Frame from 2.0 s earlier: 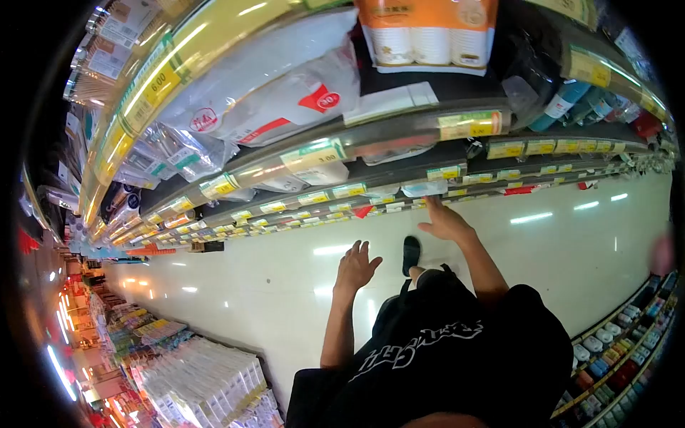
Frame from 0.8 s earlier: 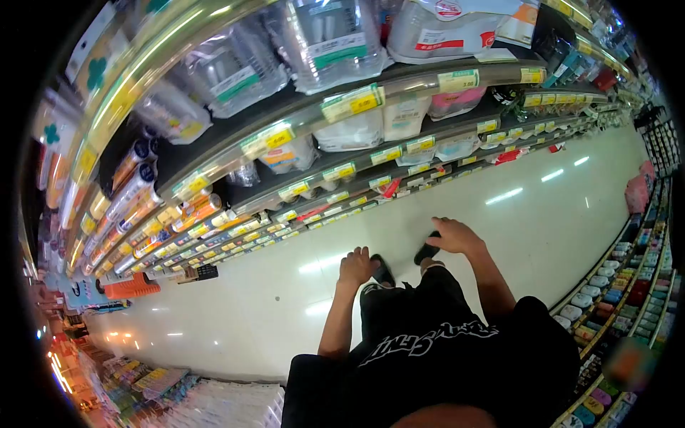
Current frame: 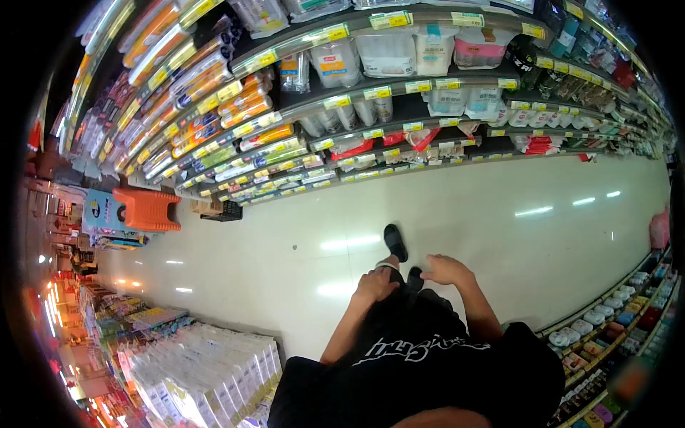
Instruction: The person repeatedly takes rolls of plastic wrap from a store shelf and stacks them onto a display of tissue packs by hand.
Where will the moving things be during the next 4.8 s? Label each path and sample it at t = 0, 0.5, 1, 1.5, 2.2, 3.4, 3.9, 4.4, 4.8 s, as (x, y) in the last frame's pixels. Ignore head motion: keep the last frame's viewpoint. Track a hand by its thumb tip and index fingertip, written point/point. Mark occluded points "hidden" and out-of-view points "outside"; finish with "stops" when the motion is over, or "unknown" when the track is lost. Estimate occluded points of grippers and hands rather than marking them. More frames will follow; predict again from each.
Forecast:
orange and blue plastic wrap roll with red lettering: hidden (196, 72) (196, 72) (196, 72) (197, 81) (118, 309) (141, 354) (161, 379) (168, 395)
left hand: (397, 284)/(386, 270) (351, 287)/(342, 272) (277, 281)/(270, 274) (231, 192)/(225, 180) (183, 101)/(174, 94) (124, 313)/(132, 344) (149, 370)/(154, 376) (164, 385)/(171, 388) (168, 394)/(177, 402)
right hand: (422, 275)/(430, 259) (384, 274)/(395, 257) (286, 266)/(292, 245) (237, 159)/(245, 133) (202, 74)/(224, 54) (115, 298)/(109, 298) (138, 337)/(130, 332) (157, 366)/(156, 365) (167, 385)/(167, 380)

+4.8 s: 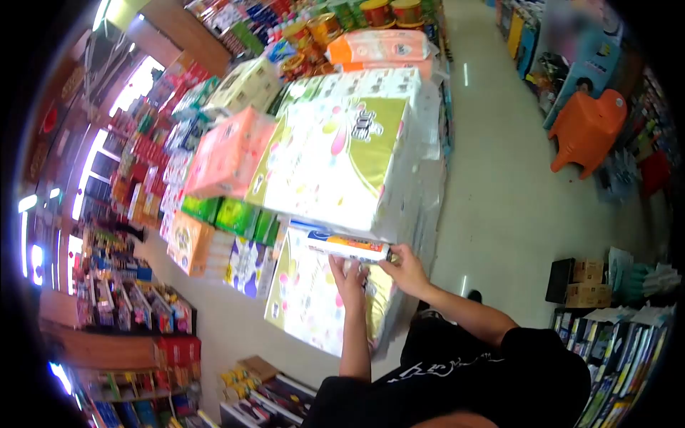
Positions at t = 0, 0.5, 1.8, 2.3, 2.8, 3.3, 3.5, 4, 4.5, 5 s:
left hand: (355, 262)/(330, 255) (364, 256)/(342, 243) outside unknown
right hand: (381, 264)/(390, 251) (462, 306)/(474, 287) outside unknown

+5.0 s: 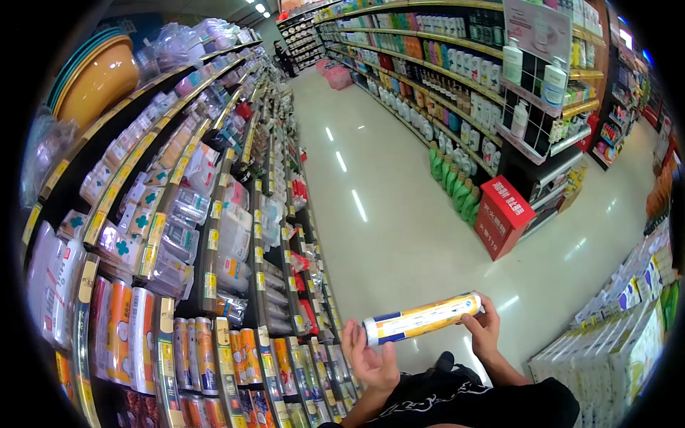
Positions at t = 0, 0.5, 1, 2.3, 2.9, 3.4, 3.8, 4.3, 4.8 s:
yellow and blue plastic wrap roll: (424, 318) (482, 300) (507, 220) hidden hidden hidden hidden hidden hidden
left hand: (389, 345)/(361, 329) (459, 324)/(407, 303) (483, 225)/(437, 205) (641, 361)/(646, 326) unknown
right hand: (463, 317)/(470, 293) (515, 312)/(534, 281) (542, 244)/(571, 228) unknown

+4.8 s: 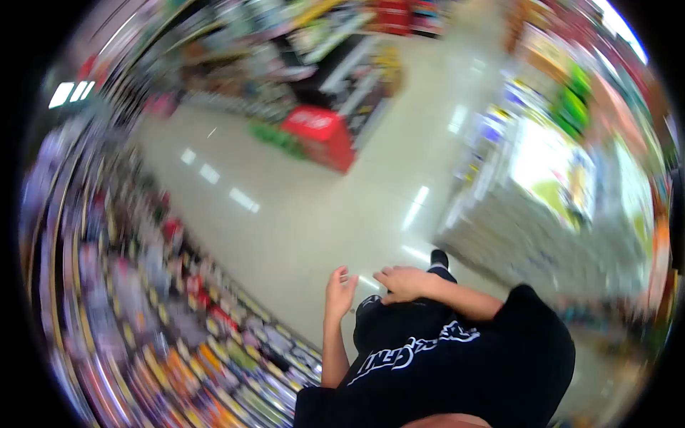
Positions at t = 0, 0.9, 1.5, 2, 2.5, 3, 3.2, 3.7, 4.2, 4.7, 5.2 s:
yellow and blue plastic wrap roll: hidden (148, 389) hidden hidden (145, 379) (149, 348) (142, 334) (226, 190) (386, 106) (535, 118) (574, 141)
left hand: (352, 277)/(341, 268) (226, 351)/(223, 353) (159, 393)/(153, 402) (167, 399)/(163, 405) (160, 388)/(150, 392) (179, 344)/(163, 350) (170, 329)/(155, 323) (278, 177)/(280, 138) (377, 105)/(394, 81) (512, 112)/(518, 98) (556, 142)/(565, 136)
right hand: (384, 303)/(378, 278) (236, 350)/(221, 343) (153, 367)/(142, 366) (152, 365)/(149, 365) (143, 360)/(139, 368) (156, 340)/(145, 352) (148, 333)/(140, 346) (236, 242)/(220, 276) (378, 174)/(395, 197) (512, 166)/(531, 184) (546, 169)/(554, 196)

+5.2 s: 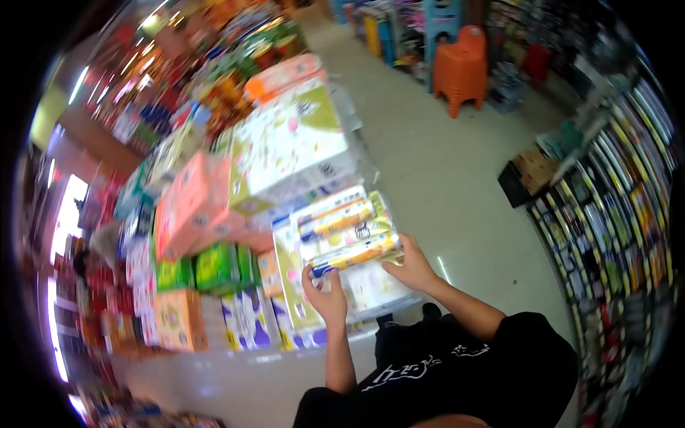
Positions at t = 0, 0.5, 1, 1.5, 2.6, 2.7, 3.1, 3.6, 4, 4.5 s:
yellow and blue plastic wrap roll: (354, 255) (341, 238) stops
yellow and blue plastic wrap roll: hidden hidden hidden hidden hidden hidden (673, 253) hidden hidden (626, 381)
left hand: (335, 272)/(310, 265) (327, 256)/(302, 240) (486, 299)/(485, 275) (563, 340)/(568, 321) (664, 280)/(670, 268) unknown
right hand: (385, 264)/(396, 236) (373, 239)/(382, 216) (521, 301)/(526, 287) (612, 364)/(614, 366) unknown

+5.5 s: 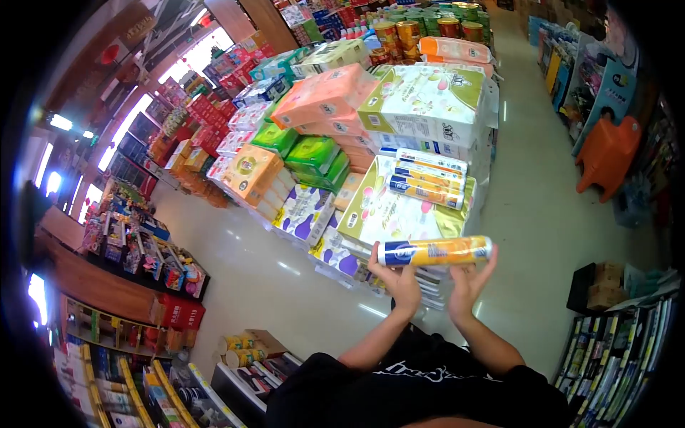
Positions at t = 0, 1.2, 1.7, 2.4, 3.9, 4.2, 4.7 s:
yellow and blue plastic wrap roll: (435, 251) (434, 206) hidden hidden hidden hidden outside
left hand: (412, 262)/(379, 244) (431, 201)/(404, 179) (547, 398)/(562, 394) unknown
right hand: (462, 267)/(498, 247) (480, 262)/(500, 247) (543, 398)/(546, 395) unknown

